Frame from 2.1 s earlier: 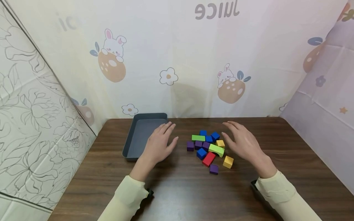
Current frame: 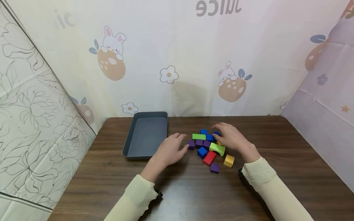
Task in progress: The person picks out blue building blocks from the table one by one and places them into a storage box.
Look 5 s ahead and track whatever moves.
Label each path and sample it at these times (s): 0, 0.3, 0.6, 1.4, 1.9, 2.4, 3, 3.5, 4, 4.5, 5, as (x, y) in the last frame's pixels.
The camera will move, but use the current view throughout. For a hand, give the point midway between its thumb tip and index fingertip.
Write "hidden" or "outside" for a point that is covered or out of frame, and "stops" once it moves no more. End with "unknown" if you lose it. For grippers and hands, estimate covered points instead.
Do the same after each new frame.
blue cube block: (216, 134) (216, 134) (216, 134) (216, 134) (216, 134) (215, 129) (199, 123) (195, 125) (194, 126) (188, 127) (176, 127)
right hand: (219, 133) (218, 134) (218, 135) (218, 136) (218, 134) (218, 130) (202, 125) (198, 126) (196, 127) (191, 128) (178, 129)

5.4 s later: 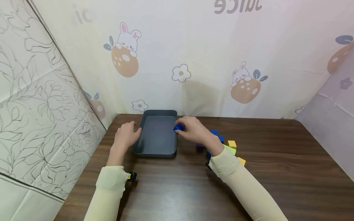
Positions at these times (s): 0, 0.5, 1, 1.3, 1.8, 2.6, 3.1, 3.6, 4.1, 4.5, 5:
blue cube block: (179, 128) (168, 130) (164, 129) (164, 130) stops
left hand: (142, 126) (143, 134) stops
right hand: (180, 130) (170, 131) (166, 130) (166, 131) (167, 132) (170, 127) (194, 121) (209, 121) (217, 123) (217, 126) (215, 132)

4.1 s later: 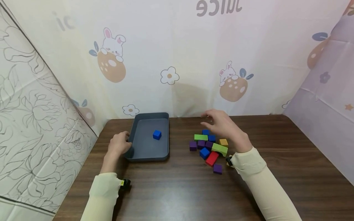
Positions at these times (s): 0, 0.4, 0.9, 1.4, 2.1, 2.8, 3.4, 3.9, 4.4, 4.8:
blue cube block: (206, 132) (206, 132) (206, 132) (206, 131) (208, 131) (210, 130) (211, 129) (212, 127) (206, 122) (202, 122)
right hand: (206, 122) (207, 126) (206, 132) (206, 133) (211, 130) (213, 130) (214, 129) (215, 128) (208, 125) (203, 125)

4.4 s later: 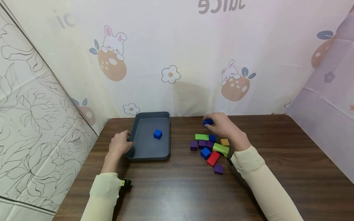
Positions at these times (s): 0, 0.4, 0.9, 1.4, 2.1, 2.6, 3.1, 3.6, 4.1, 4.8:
blue cube block: (207, 122) (203, 122) (192, 124) (181, 124) (167, 127) (159, 133) (155, 140) (153, 144) stops
right hand: (209, 124) (204, 125) (193, 127) (182, 127) (168, 131) (160, 137) (157, 143) (156, 147) (155, 147) (161, 137)

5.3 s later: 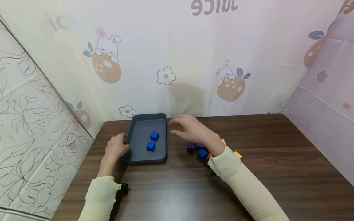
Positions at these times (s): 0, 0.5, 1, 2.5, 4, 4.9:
blue cube block: (209, 139) (209, 139) (209, 139) (209, 137) (206, 128) (182, 126)
right hand: (175, 130) (188, 129) (201, 130) (214, 137) (208, 130) (184, 129)

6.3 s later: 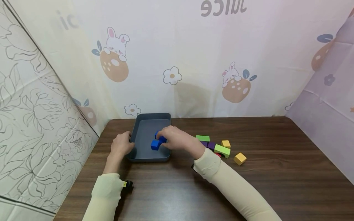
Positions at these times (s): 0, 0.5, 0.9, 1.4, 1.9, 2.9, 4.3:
blue cube block: (162, 140) (159, 148) (158, 150) stops
right hand: (164, 144) (161, 151) (161, 153) (162, 154) (165, 146) (192, 135) (206, 156)

